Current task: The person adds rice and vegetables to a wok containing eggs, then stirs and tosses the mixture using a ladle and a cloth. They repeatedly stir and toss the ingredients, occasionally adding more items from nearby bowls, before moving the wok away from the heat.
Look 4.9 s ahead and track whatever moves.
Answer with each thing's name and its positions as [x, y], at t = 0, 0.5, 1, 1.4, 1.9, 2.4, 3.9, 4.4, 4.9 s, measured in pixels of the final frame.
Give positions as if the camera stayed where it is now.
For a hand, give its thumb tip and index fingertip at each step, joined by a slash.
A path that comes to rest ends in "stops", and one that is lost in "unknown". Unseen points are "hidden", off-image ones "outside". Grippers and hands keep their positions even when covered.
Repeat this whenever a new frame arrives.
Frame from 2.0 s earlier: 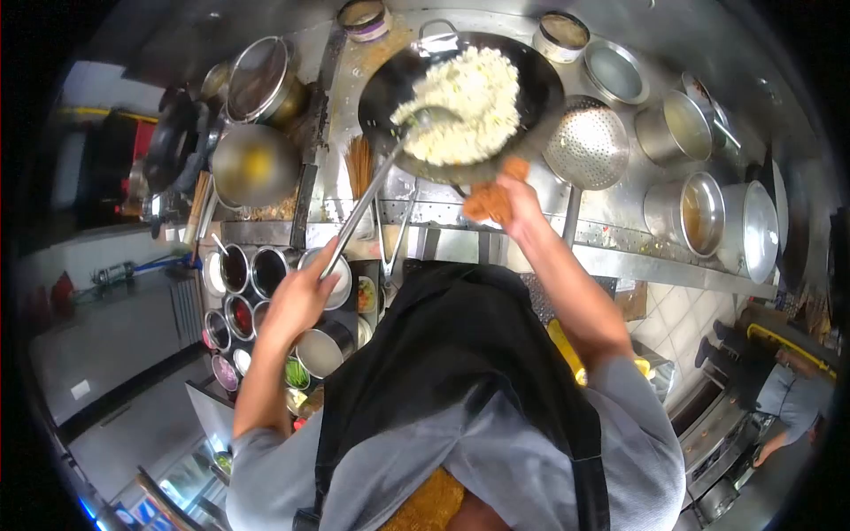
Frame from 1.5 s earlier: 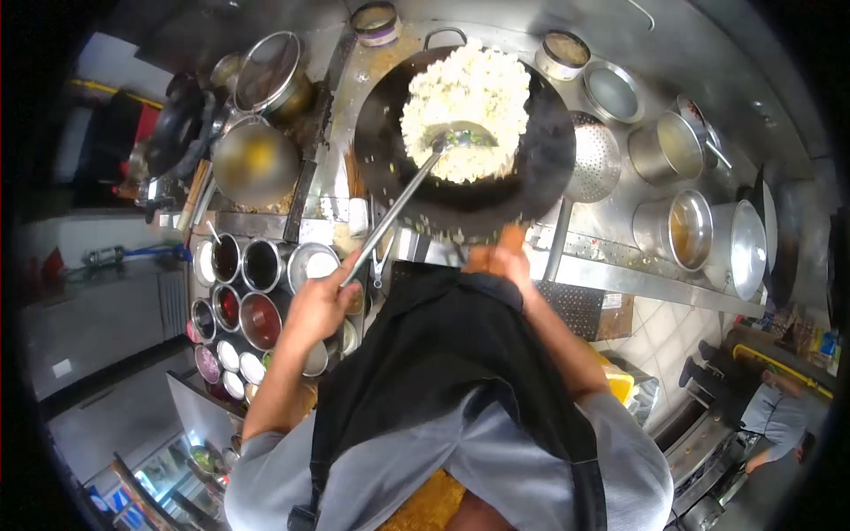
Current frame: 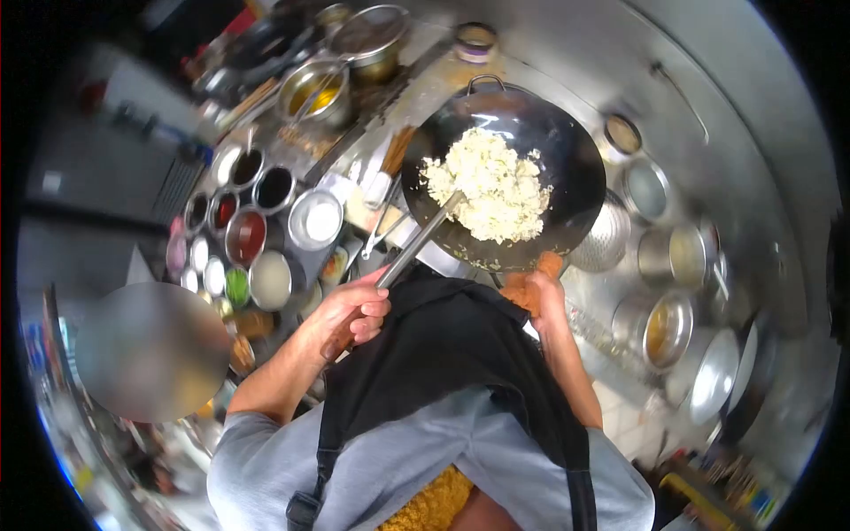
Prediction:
black wok: [503, 177] [450, 213] [382, 384] [407, 384] [413, 389] [523, 405] [427, 381] [414, 361] [485, 377]
long metal ladle: [422, 239] [477, 350] outside [439, 519] outside outside [359, 488] outside [550, 499]
orange cloth: [530, 284] [568, 249] [509, 312] [522, 315] [525, 329] [617, 354] [538, 347] [522, 323] [594, 354]
fried rice: [491, 186] [447, 225] [395, 395] [422, 394] [427, 397] [524, 408] [432, 390] [422, 370] [480, 381]
left hand: [383, 288]/[397, 264] [505, 398]/[476, 365] outside [488, 501]/[459, 518] [552, 522]/outside [619, 524]/outside [403, 489]/[366, 491] outside [595, 493]/[550, 502]
right hand: [529, 272]/[527, 265] [561, 245]/[546, 242] [492, 315]/[482, 320] [504, 321]/[492, 324] [509, 332]/[496, 340] [611, 358]/[592, 353] [522, 349]/[512, 349] [512, 325]/[499, 332] [585, 356]/[569, 350]

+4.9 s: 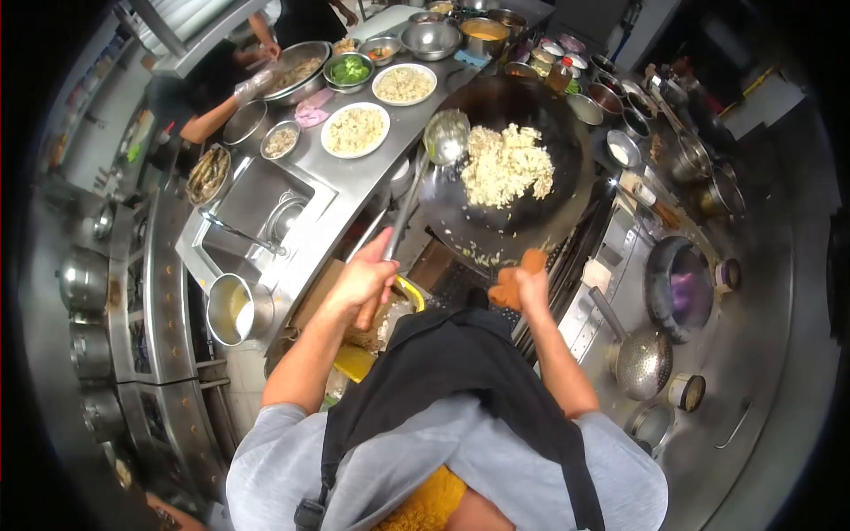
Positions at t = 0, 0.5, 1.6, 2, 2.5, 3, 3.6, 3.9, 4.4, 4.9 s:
black wok: [507, 170] [481, 228] [499, 194] [505, 183] [514, 179] [498, 239] [507, 146] [516, 104] [517, 83] [505, 71]
long metal ladle: [406, 210] [439, 278] [333, 170] [312, 173] [386, 202] [454, 264] [388, 147] [393, 103] [399, 101] [386, 89]
orange cloth: [514, 283] [505, 300] [527, 274] [533, 268] [523, 273] [512, 307] [538, 237] [552, 185] [559, 151] [545, 138]
fried rice: [505, 166] [474, 233] [484, 199] [483, 188] [502, 166] [489, 225] [490, 131] [496, 90] [497, 72] [488, 61]
left hand: [397, 265]/[386, 228] [419, 303]/[427, 289] [339, 215]/[324, 189] [323, 220]/[308, 195] [375, 258]/[371, 221] [438, 286]/[448, 269] [393, 188]/[381, 167] [403, 135]/[385, 118] [406, 141]/[391, 117] [392, 137]/[377, 115]
right hand: [515, 267]/[518, 254] [507, 282]/[503, 282] [527, 254]/[521, 255] [536, 247]/[524, 246] [527, 255]/[524, 251] [512, 288]/[506, 289] [540, 217]/[537, 215] [552, 168]/[550, 165] [559, 134]/[555, 134] [544, 122]/[542, 121]

